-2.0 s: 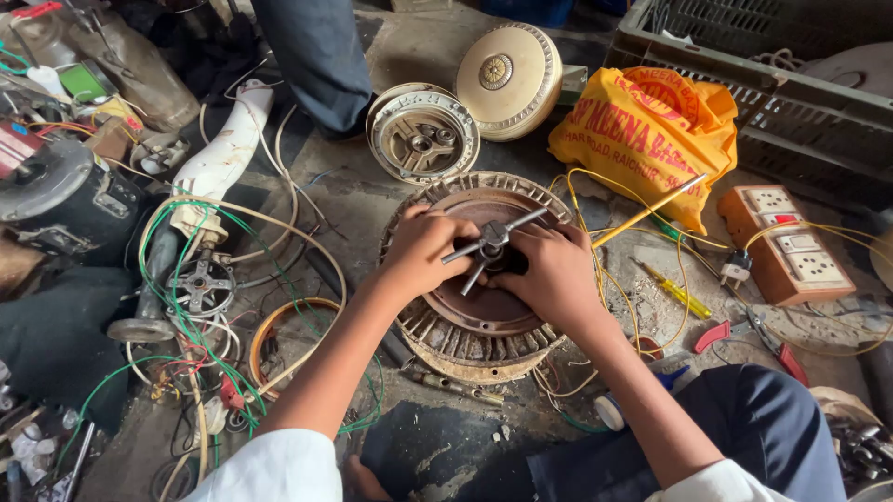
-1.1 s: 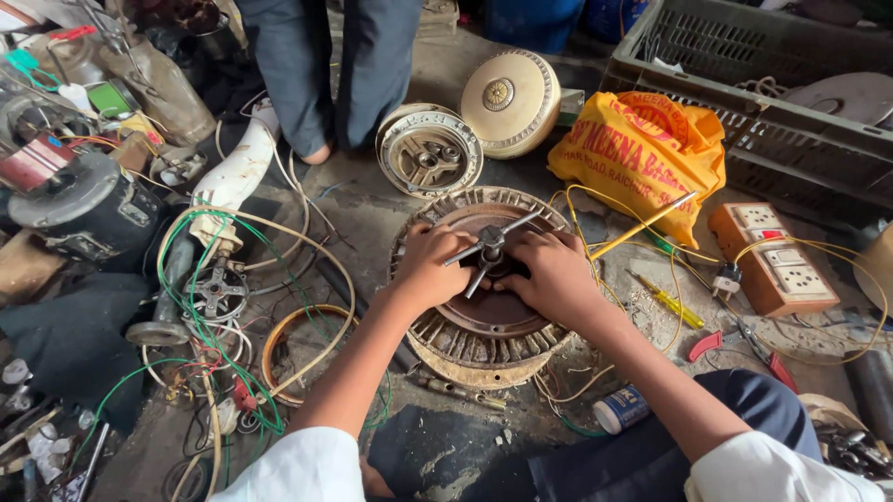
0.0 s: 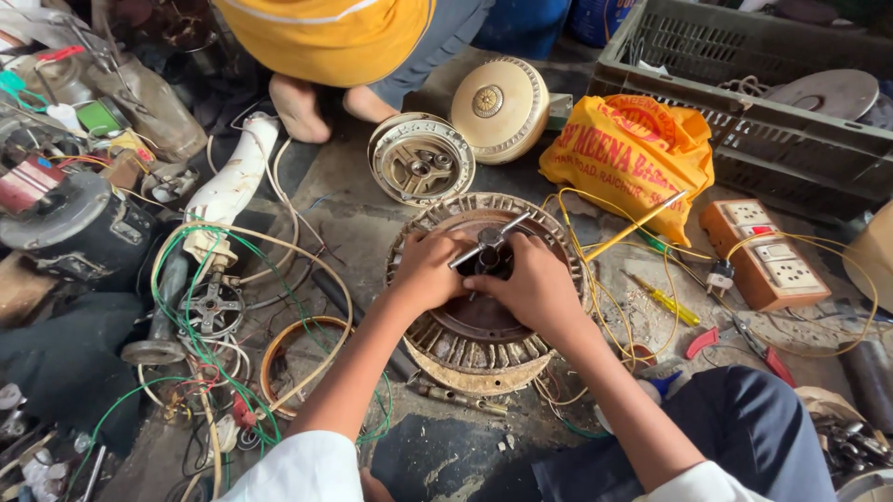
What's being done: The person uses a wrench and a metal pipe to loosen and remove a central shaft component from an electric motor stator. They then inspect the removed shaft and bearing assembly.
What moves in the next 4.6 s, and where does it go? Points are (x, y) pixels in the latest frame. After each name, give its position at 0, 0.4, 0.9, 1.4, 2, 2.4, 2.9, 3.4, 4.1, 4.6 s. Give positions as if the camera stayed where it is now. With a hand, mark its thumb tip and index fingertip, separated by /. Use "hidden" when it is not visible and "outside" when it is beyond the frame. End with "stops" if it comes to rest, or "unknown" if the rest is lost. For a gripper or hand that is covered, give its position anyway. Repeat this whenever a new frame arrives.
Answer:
flat metal file: hidden hidden hidden hidden hidden hidden (578, 140) (554, 159) (517, 164) (509, 172)
left hand: (480, 283)/(479, 252) (490, 297)/(476, 255) (492, 295)/(477, 252) (492, 288)/(490, 252) (502, 290)/(494, 260) (502, 290)/(493, 255) (491, 285)/(479, 267) (493, 283)/(479, 264) (495, 281)/(481, 264) (500, 288)/(484, 254)
right hand: (474, 283)/(508, 252) (518, 268)/(508, 241) (515, 260)/(507, 239) (506, 260)/(498, 238) (704, 362)/(701, 346) (670, 363)/(665, 356) (600, 120)/(600, 118) (590, 126)/(589, 125) (541, 115)/(537, 108) (523, 128)/(521, 115)

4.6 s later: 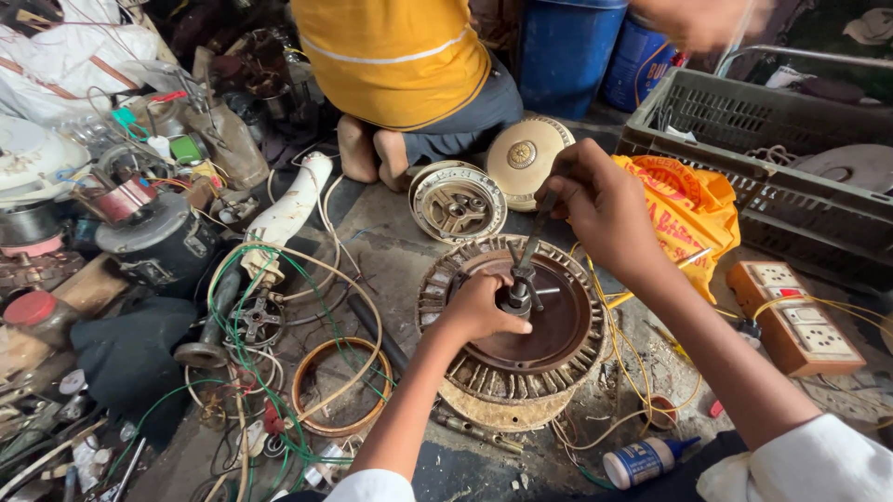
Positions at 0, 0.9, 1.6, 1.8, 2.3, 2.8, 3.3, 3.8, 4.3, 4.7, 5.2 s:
flat metal file: (541, 219) (558, 208) (575, 210) (574, 211) (574, 211) (523, 235) (540, 227) (523, 234) hidden hidden hidden
left hand: (526, 326)/(513, 293) (510, 275)/(528, 259) (510, 277)/(504, 252) (511, 279)/(506, 256) (512, 277)/(503, 242) (515, 276)/(510, 247) (513, 275)/(513, 251) (514, 291)/(517, 265) (522, 325)/(513, 297) (521, 321)/(510, 293) (500, 260)/(497, 261)
right hand: (556, 182)/(555, 171) (550, 226)/(541, 209) (566, 222)/(564, 215) (561, 225)/(560, 219) (562, 224)/(559, 219) (529, 255)/(523, 236) (535, 254)/(529, 246) (522, 266)/(527, 236) (523, 238)/(528, 208) (528, 243)/(536, 210) (514, 260)/(511, 225)

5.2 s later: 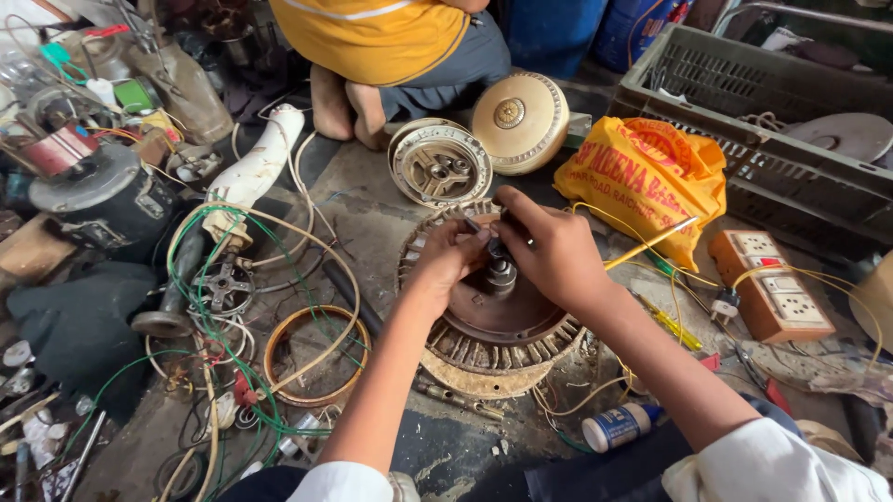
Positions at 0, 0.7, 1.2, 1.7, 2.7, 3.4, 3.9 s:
left hand: (488, 230)/(485, 230) (499, 234)/(485, 218) (509, 263)/(508, 232) (512, 257)/(511, 224) (512, 290)/(496, 257) (514, 285)/(499, 255) (510, 287)/(491, 273)
right hand: (504, 231)/(503, 192) (510, 214)/(513, 191) (507, 222)/(505, 201) (511, 220)/(509, 200) (544, 265)/(534, 246) stops

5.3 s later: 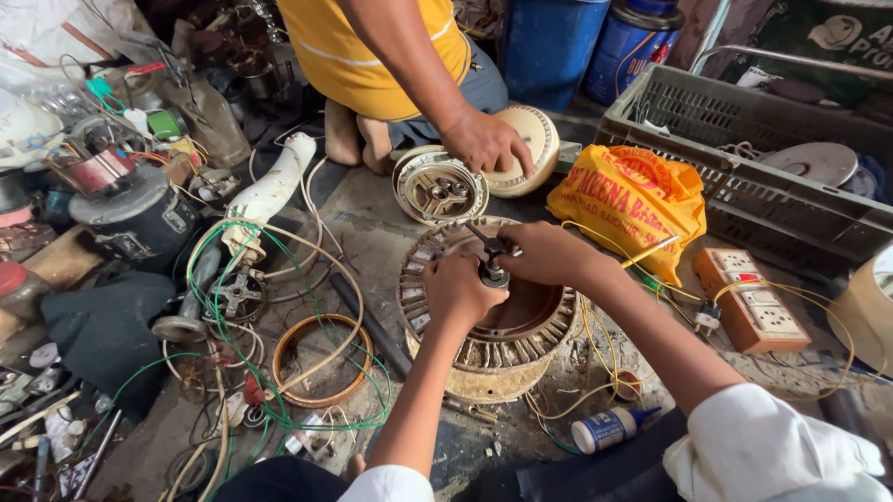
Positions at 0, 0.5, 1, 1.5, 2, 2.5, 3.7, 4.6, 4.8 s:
left hand: (503, 289)/(482, 274) (501, 288)/(485, 262) (507, 287)/(482, 263) (503, 289)/(482, 273) (497, 319)/(480, 279) (482, 294)/(479, 267) (493, 290)/(488, 251) (490, 288)/(483, 274) (496, 292)/(492, 267)
right hand: (495, 264)/(496, 240) (496, 259)/(490, 231) (502, 259)/(499, 214) (519, 290)/(492, 270) (492, 286)/(485, 258) (494, 304)/(498, 255) (490, 294)/(508, 250) (513, 287)/(513, 274) (512, 291)/(514, 265)

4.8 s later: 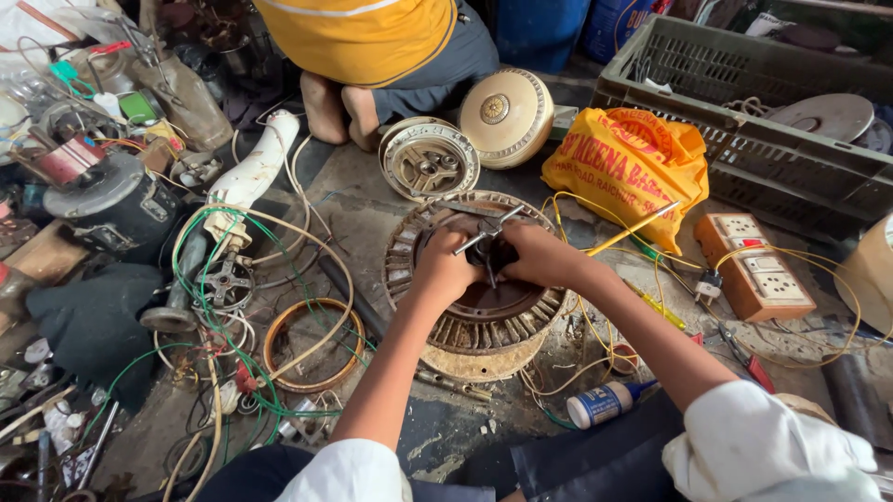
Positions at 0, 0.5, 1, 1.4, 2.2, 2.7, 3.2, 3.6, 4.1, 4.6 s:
left hand: (487, 273)/(483, 247) (502, 282)/(461, 239) (468, 280)/(468, 235) (447, 239)/(448, 221) (485, 271)/(460, 207) (494, 275)/(454, 205) (493, 273)/(460, 207) (490, 267)/(455, 204) (469, 289)/(451, 218) (514, 288)/(467, 245)
right hand: (505, 271)/(507, 244) (494, 268)/(496, 244) (489, 277)/(478, 238) (487, 282)/(485, 246) (498, 270)/(490, 232) (507, 243)/(495, 232) (508, 241)/(493, 228) (509, 281)/(509, 268) (488, 283)/(498, 250) (488, 266)/(485, 244)

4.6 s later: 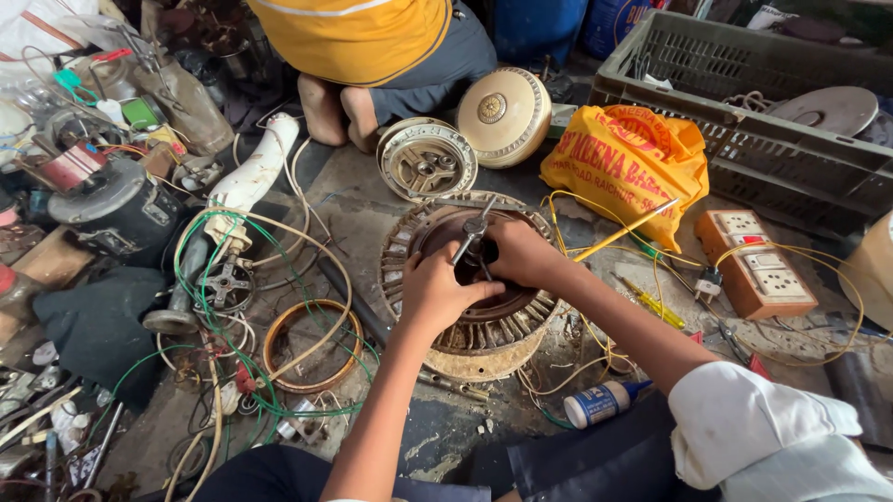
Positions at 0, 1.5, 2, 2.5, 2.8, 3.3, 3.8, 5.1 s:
left hand: (506, 287)/(461, 246) (499, 251)/(465, 266) (511, 236)/(472, 255) (466, 275)/(469, 252) (493, 266)/(464, 242) (486, 267)/(461, 257) (482, 264)/(465, 256) (463, 267)/(441, 257)
right hand: (482, 266)/(480, 244) (475, 277)/(475, 241) (476, 267)/(485, 257) (474, 285)/(481, 250) (498, 260)/(481, 235) (493, 246)/(478, 228) (493, 256)/(502, 246) (491, 277)/(477, 248)

